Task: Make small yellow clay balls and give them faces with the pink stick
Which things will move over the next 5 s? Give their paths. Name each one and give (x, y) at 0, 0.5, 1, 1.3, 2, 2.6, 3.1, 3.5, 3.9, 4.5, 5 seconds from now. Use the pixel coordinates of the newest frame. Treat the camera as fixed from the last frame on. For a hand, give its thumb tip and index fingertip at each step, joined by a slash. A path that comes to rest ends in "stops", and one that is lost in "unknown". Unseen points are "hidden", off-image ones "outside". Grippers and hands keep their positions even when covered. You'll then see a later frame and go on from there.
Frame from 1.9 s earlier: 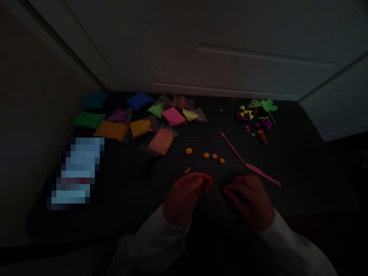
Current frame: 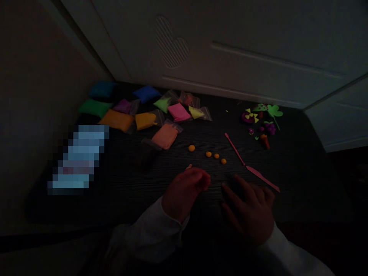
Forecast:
left hand: (204, 175)/(207, 177) (202, 174)/(204, 176) (201, 173)/(204, 175) (201, 173)/(204, 175) (201, 173)/(204, 175) (202, 173)/(206, 176) (203, 174)/(206, 177) (207, 175)/(210, 179) (226, 183)/(232, 181) (231, 190)/(230, 187) (221, 181)/(222, 176)
right hand: (226, 205)/(225, 188) (225, 208)/(224, 189) (232, 206)/(229, 191) (226, 203)/(224, 187) (222, 209)/(223, 187) (237, 201)/(232, 188) (229, 193)/(224, 188) (236, 187)/(232, 186) (240, 185)/(238, 188) (234, 185)/(232, 187) (226, 185)/(225, 174)

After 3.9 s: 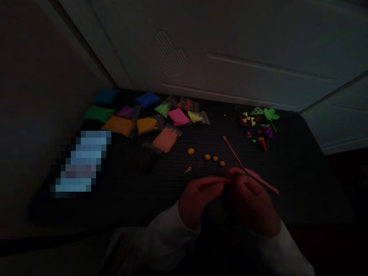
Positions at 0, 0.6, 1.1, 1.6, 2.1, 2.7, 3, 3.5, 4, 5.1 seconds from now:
left hand: (224, 185)/(229, 182) (228, 192)/(228, 188) (219, 182)/(219, 178) (219, 181)/(218, 178) (216, 176)/(217, 175) (205, 174)/(217, 176) (205, 202)/(220, 204) (221, 260)/(232, 259) (215, 185)/(220, 184) (214, 178)/(215, 174)
right hand: (238, 187)/(236, 189) (232, 186)/(229, 188) (224, 186)/(222, 175) (223, 186)/(220, 178) (222, 187)/(219, 177) (224, 181)/(223, 179) (230, 210)/(228, 207) (248, 272)/(241, 262) (226, 187)/(226, 185) (218, 185)/(217, 174)

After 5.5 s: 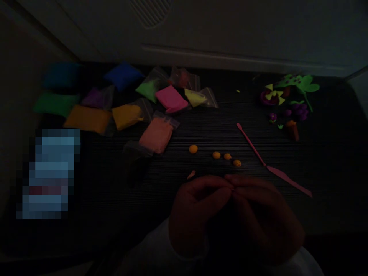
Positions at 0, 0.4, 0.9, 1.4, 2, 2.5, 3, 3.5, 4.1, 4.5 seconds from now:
left hand: (229, 189)/(231, 186) (226, 189)/(235, 189) (226, 190)/(235, 188) (232, 196)/(233, 189) (235, 202)/(238, 200) (247, 221)/(251, 220) (253, 250)/(262, 242) outside outside outside
right hand: (234, 199)/(236, 194) (236, 201)/(236, 194) (235, 200)/(233, 191) (235, 202)/(230, 195) (246, 208)/(239, 195) (261, 234)/(245, 223) (269, 248)/(255, 247) (269, 271)/outside outside outside

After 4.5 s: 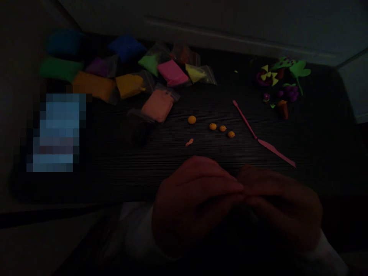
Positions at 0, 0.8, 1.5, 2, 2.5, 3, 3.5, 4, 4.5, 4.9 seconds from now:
left hand: (239, 197)/(247, 193) (233, 195)/(242, 192) (238, 215)/(245, 188) (233, 199)/(238, 197) (234, 196)/(247, 197) (233, 191)/(242, 191) (237, 189)/(241, 187) (235, 181)/(236, 182) stops
right hand: (246, 204)/(242, 196) (242, 201)/(236, 194) (242, 223)/(236, 213) (248, 210)/(245, 204) (242, 200)/(244, 194) (245, 197)/(242, 189) (242, 196)/(242, 189) (236, 188)/(236, 183) (238, 186)/(236, 180) (240, 186)/(237, 181)

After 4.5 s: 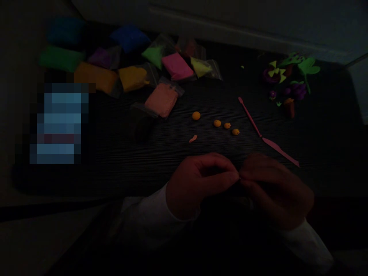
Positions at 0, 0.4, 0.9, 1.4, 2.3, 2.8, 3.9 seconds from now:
left hand: (240, 177)/(239, 179) (240, 176)/(243, 179) (241, 175)/(241, 174) (239, 174)/(238, 175) (237, 173)/(237, 174) (233, 171)/(239, 171) (219, 127)/(216, 117)
right hand: (243, 184)/(243, 178) (245, 184)/(244, 178) (244, 180)/(241, 175) (242, 181)/(241, 176) (241, 180)/(238, 174) (239, 174)/(240, 172) (247, 163)/(249, 161)

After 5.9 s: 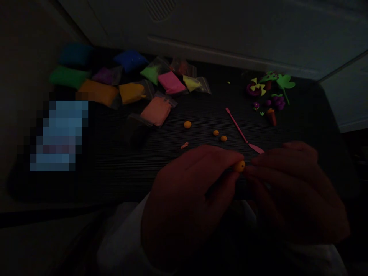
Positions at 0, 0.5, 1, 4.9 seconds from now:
right hand: (247, 177)/(248, 173) (254, 182)/(254, 175) (263, 179)/(263, 173) unknown

